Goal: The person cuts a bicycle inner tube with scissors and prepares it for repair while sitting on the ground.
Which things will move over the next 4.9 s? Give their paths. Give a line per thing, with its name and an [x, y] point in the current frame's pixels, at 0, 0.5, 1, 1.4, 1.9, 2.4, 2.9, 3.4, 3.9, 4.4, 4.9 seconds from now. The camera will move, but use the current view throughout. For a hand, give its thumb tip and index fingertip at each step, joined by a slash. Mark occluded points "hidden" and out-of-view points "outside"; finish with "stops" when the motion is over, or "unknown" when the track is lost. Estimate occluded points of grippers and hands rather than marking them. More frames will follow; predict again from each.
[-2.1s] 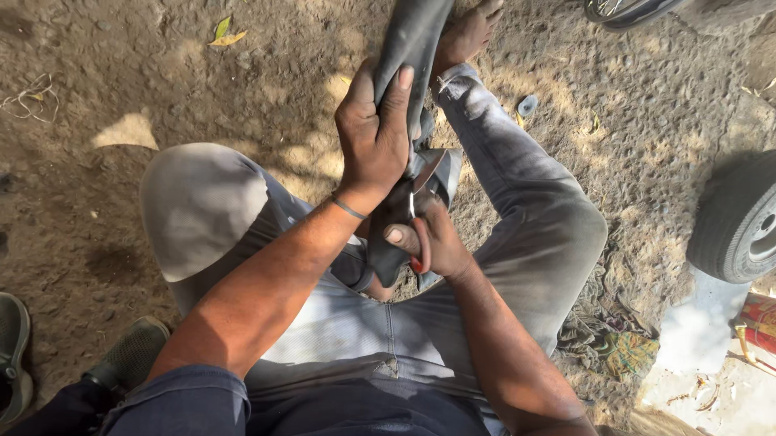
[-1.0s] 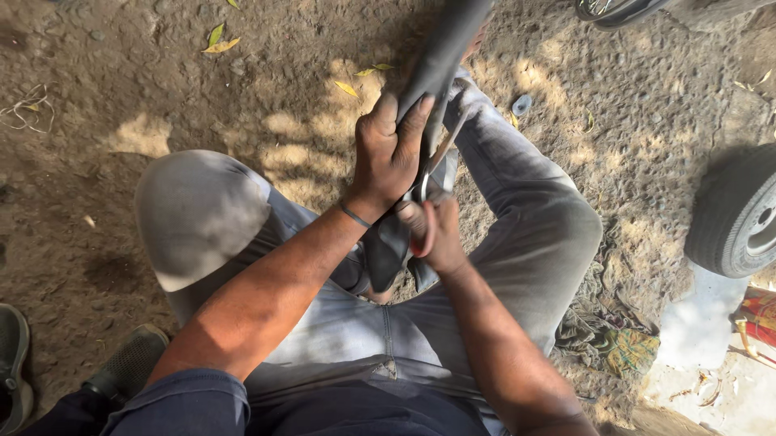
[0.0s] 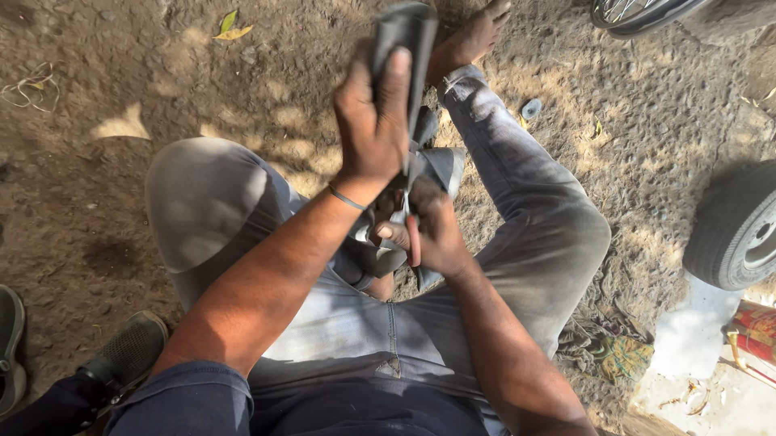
red-handled scissors: [409, 208] [413, 194] [422, 187] [430, 186] [411, 202] [430, 192] [428, 189] [460, 172] [488, 162] [602, 153] [640, 150]
black rubber inner tube: [406, 91] [408, 92] [429, 99] [437, 100] [413, 125] [430, 133] [430, 143] [433, 203] [430, 225] [422, 184] [426, 161]
left hand: [392, 54]/[402, 49] [396, 61]/[416, 61] [422, 76]/[435, 75] [433, 90]/[436, 72] [405, 41]/[421, 72] [419, 68]/[425, 99] [435, 80]/[437, 98] [467, 108]/[460, 111] [492, 143]/[472, 138] [455, 154]/[454, 127] [414, 157]/[411, 152]
right hand: [374, 235]/[394, 213] [385, 214]/[399, 215] [390, 209]/[397, 200] [399, 208]/[397, 199] [385, 232]/[398, 217] [403, 223]/[407, 201] [409, 207]/[410, 204] [442, 199]/[426, 200] [490, 192]/[470, 181] [613, 156]/[554, 161] [665, 151]/[592, 156]

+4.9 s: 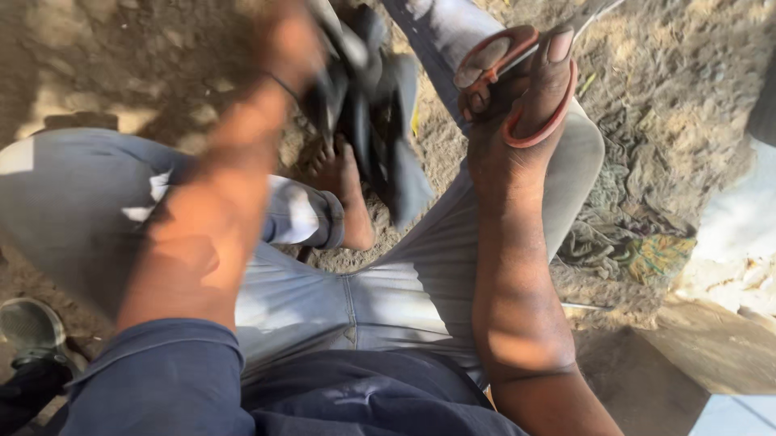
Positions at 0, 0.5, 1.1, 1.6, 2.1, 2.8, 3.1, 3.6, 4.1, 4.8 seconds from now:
red-handled scissors: [546, 51] [526, 33] [390, 93] [425, 48] [411, 62] [327, 127] [334, 118] [327, 127] [337, 113] [407, 72]
black rubber inner tube: [370, 103] [362, 82] [311, 63] [351, 97] [321, 83] outside outside [263, 2] outside [302, 57]
left hand: [355, 103]/[351, 97] [379, 121]/[344, 115] [309, 11]/outside [319, 73]/[337, 60] [303, 58]/[311, 20] [228, 9]/outside [225, 25]/outside [272, 63]/outside [236, 52]/outside [304, 93]/[307, 55]
right hand: [574, 46]/[491, 75] [546, 33]/[478, 64] [346, 132]/[359, 68] [380, 78]/[383, 72] [368, 96]/[372, 89] [315, 160]/[315, 160] [315, 145]/[318, 147] [301, 158]/[320, 158] [311, 142]/[319, 143] [366, 90]/[381, 100]

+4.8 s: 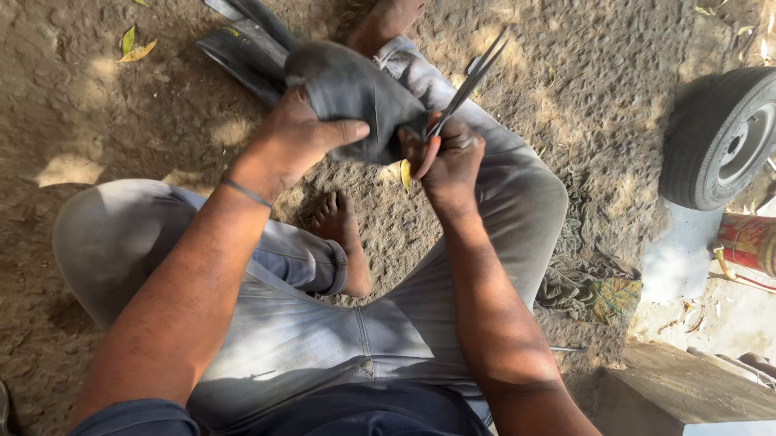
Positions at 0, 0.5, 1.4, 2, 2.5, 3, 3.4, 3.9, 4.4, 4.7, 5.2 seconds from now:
red-handled scissors: [441, 121] [376, 159] [368, 159] [370, 160] [369, 159] [378, 157] [378, 155] [376, 158] [383, 153] [378, 159] [383, 153]
black rubber inner tube: [360, 103] [322, 59] [316, 64] [332, 73] [333, 75] [348, 88] [352, 88] [347, 84] [361, 85] [349, 93] [364, 88]
left hand: [361, 130]/[367, 101] [329, 96]/[323, 41] [336, 109]/[323, 43] [343, 120]/[338, 63] [351, 131]/[336, 91] [356, 119]/[348, 78] [359, 124]/[354, 81] [363, 125]/[356, 77] [368, 131]/[367, 87] [353, 116]/[355, 88] [363, 128]/[361, 91]
right hand: [405, 133]/[418, 142] [358, 188]/[353, 187] [347, 183]/[363, 186] [345, 185]/[380, 184] [348, 178]/[371, 184] [349, 177]/[376, 181] [347, 178]/[378, 166] [348, 178]/[367, 154] [351, 173]/[370, 155] [351, 179]/[369, 165] [352, 172]/[367, 154]

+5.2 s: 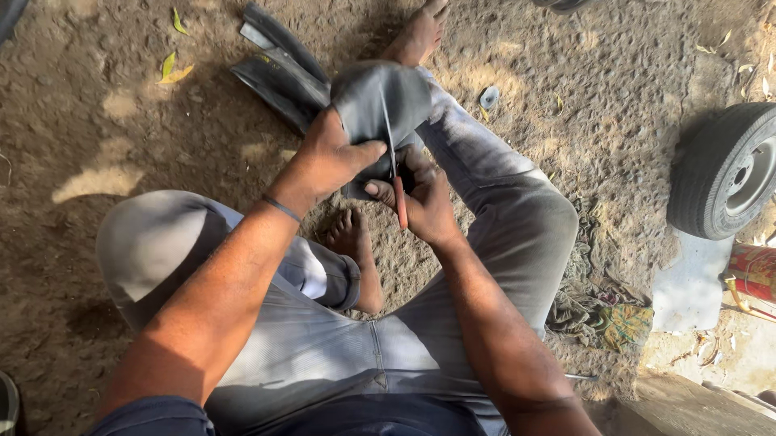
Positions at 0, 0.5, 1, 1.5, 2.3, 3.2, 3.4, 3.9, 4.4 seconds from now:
black rubber inner tube: [378, 111] [370, 116] [383, 112] [374, 126] [380, 121] [383, 115] [383, 109] [380, 103] [389, 113]

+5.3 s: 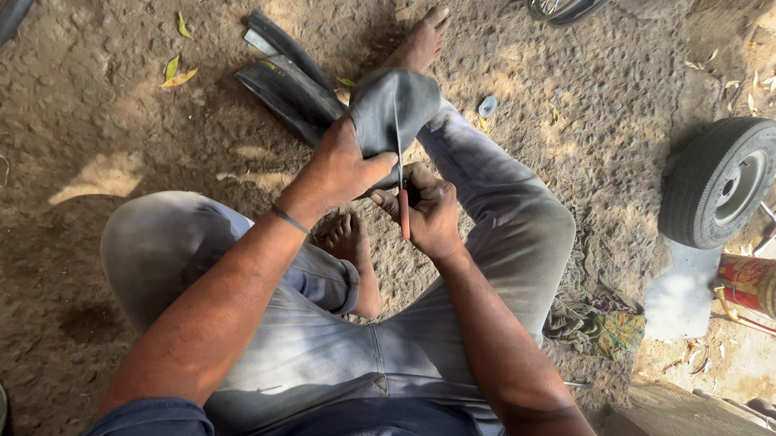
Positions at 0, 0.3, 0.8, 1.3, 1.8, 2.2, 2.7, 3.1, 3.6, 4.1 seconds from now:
red-handled scissors: [401, 183] [404, 183] [406, 190] [413, 179] [409, 186] [405, 189] [406, 189] [399, 199] [408, 188] [407, 190]
black rubber inner tube: [392, 119] [385, 125] [390, 102] [404, 104] [396, 106] [392, 115] [380, 106] [380, 119] [392, 115] [393, 114]
left hand: [393, 154]/[386, 121] [390, 137]/[394, 113] [394, 145]/[391, 101] [401, 154]/[400, 120] [391, 148]/[393, 108] [396, 154]/[395, 120] [386, 140]/[389, 111] [388, 157]/[386, 106] [395, 157]/[397, 127] [396, 152]/[400, 114]
right hand: [377, 191]/[394, 178] [376, 198]/[392, 186] [379, 202]/[394, 187] [382, 194]/[393, 176] [378, 207]/[393, 184] [378, 199]/[392, 184] [378, 207]/[395, 191] [372, 209]/[391, 191] [376, 203]/[399, 187] [377, 202]/[390, 178]

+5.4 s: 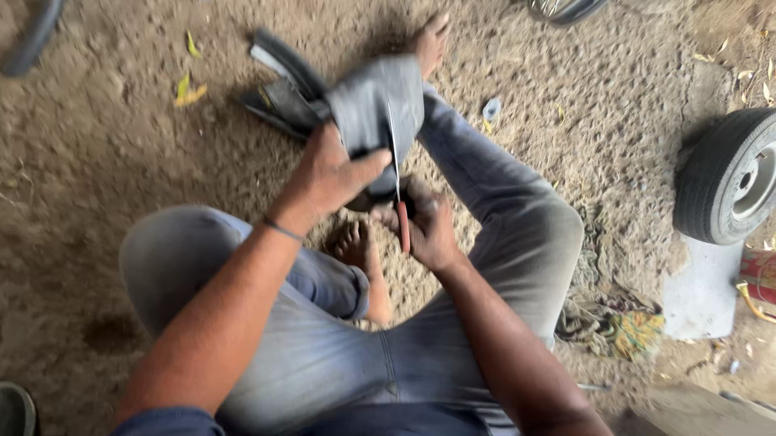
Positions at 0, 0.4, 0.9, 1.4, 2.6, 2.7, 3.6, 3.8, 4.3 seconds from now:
black rubber inner tube: [378, 115] [392, 125] [369, 119] [372, 126] [382, 128] [382, 136] [373, 117] [381, 127] [380, 135]
left hand: [384, 158]/[384, 120] [393, 169]/[392, 137] [381, 155]/[370, 118] [384, 165]/[377, 129] [389, 165]/[379, 127] [392, 168]/[383, 124] [385, 161]/[376, 118] [388, 168]/[384, 123] [387, 156]/[389, 129]

